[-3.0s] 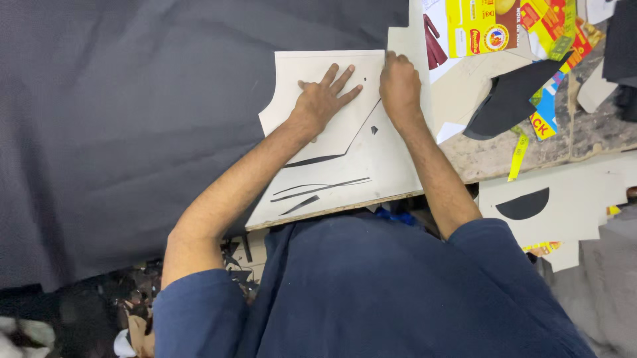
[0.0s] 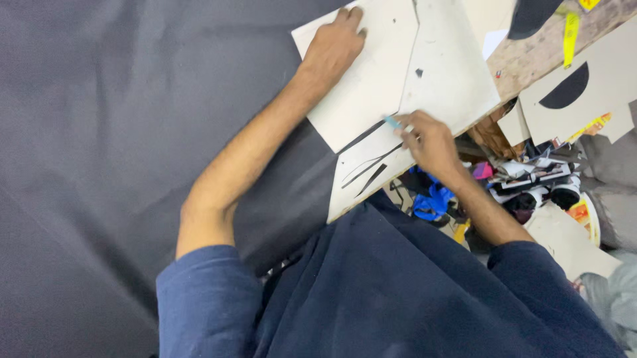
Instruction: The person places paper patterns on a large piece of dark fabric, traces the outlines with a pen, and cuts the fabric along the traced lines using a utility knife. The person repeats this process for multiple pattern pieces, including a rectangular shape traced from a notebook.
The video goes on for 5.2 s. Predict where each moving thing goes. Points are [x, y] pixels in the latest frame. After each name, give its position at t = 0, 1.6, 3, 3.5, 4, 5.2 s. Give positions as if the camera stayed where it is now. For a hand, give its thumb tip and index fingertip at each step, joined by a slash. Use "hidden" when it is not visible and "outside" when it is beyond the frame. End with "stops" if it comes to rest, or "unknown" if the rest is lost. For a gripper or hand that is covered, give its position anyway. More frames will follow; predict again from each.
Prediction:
cream cardboard pattern with yellow printed back: [356, 72] outside outside outside outside outside
teal utility knife: [398, 125] [441, 23] stops
left hand: [354, 39]/[362, 24] [176, 68]/[135, 67] [249, 40]/[231, 25] [255, 36]/[245, 24] [253, 32]/[249, 23] [247, 33]/[243, 26]

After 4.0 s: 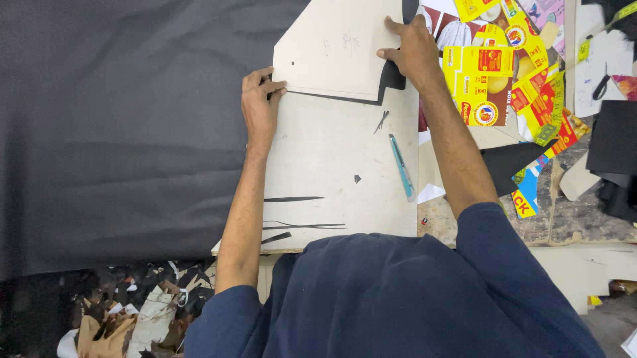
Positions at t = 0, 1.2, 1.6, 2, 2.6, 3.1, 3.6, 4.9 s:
cream cardboard pattern with yellow printed back: [340, 46] [339, 44] [338, 33] [318, 32] outside [325, 37] [330, 38] [331, 38]
left hand: [283, 89]/[283, 82] [279, 87]/[279, 81] [318, 86]/[303, 52] [326, 75]/[340, 84] [238, 57]/[211, 37] [271, 64]/[265, 44] [290, 99]/[283, 68] [281, 94]/[280, 67]
right hand: [380, 56]/[389, 18] [377, 57]/[386, 18] [385, 17]/outside [369, 61]/[378, 20] [397, 26]/[392, 17] [401, 31]/[379, 25] [348, 62]/[356, 20] [344, 68]/[343, 6]

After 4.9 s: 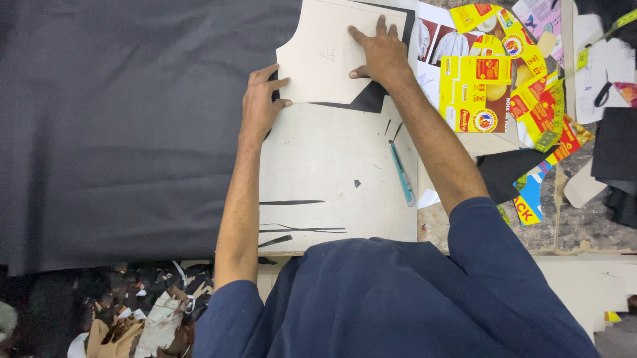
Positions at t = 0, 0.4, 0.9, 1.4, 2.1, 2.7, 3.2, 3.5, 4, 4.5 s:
cream cardboard pattern with yellow printed back: [336, 52] [336, 51] [340, 37] [344, 17] [341, 57] [344, 58] [336, 67] [337, 69] [342, 62] [342, 62]
left hand: [288, 105]/[288, 79] [313, 115]/[298, 78] [363, 85]/[338, 48] outside [299, 76]/[280, 59] [289, 70]/[298, 46] [343, 104]/[332, 52] [367, 112]/[337, 50] stops
right hand: [349, 80]/[348, 23] [349, 76]/[357, 16] [390, 23]/outside [373, 10]/outside [329, 64]/[337, 26] [357, 90]/[338, 31] [359, 91]/[333, 24] unknown

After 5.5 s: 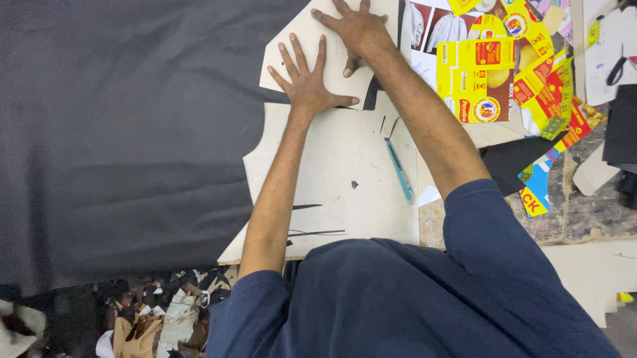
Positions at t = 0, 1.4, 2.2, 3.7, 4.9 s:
cream cardboard pattern with yellow printed back: [330, 52] [342, 35] outside [383, 100] [383, 100]
large dark fabric sheet: [129, 137] [73, 179] outside [108, 179] [104, 160]
left hand: [362, 102]/[323, 35] [157, 261]/[155, 252] outside [312, 120]/[313, 92] [333, 125]/[338, 116]
right hand: [351, 78]/[308, 6] [352, 26]/outside outside [338, 170]/[337, 156] [371, 169]/[367, 153]

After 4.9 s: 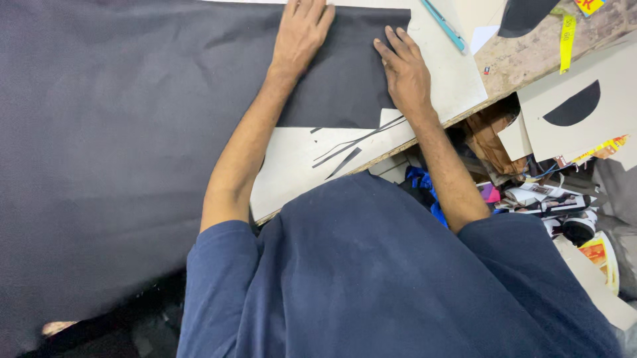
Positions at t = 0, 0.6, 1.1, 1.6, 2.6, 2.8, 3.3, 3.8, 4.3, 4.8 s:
cream cardboard pattern with yellow printed back: outside outside outside outside [333, 70] [334, 69] [335, 70] [334, 73] stops
bunch of thin dark fabric offcuts: [348, 148] [366, 159] hidden hidden hidden hidden hidden hidden hidden hidden
left hand: [329, 31]/[332, 15] [357, 86]/[348, 29] [358, 84]/[349, 27] [361, 85]/[350, 26] [296, 50]/[294, 18] [313, 71]/[312, 35] [310, 71]/[311, 33] [306, 76]/[310, 28] [306, 76]/[310, 31] [309, 79]/[312, 34]
right hand: [386, 61]/[376, 44] [365, 181]/[357, 169] [413, 14]/outside outside [385, 35]/[382, 11] [384, 37]/[385, 8] [338, 87]/[353, 37] [331, 84]/[348, 40] [341, 102]/[344, 43] [350, 111]/[333, 48]

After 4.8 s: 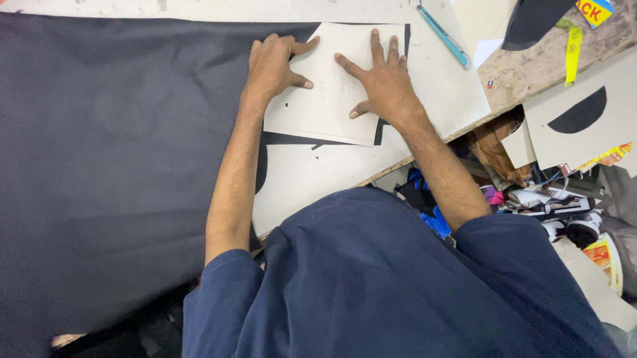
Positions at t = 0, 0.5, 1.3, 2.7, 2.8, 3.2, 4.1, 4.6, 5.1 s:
cream cardboard pattern with yellow printed back: [334, 85] [336, 84] [337, 84] [333, 88] [334, 88] [335, 87] [325, 81] [317, 80] [317, 82]
left hand: [311, 88]/[314, 43] [313, 82]/[315, 40] [345, 124]/[351, 50] [367, 142]/[367, 73] [367, 142]/[367, 74] [366, 138]/[367, 73] [360, 131]/[354, 65] [354, 117]/[352, 55] [345, 117]/[365, 38]
right hand: [353, 119]/[336, 58] [354, 117]/[336, 57] [353, 115]/[355, 40] [353, 121]/[348, 45] [353, 121]/[346, 44] [357, 117]/[342, 40] [345, 112]/[333, 34] [341, 101]/[338, 38] [374, 88]/[377, 56]

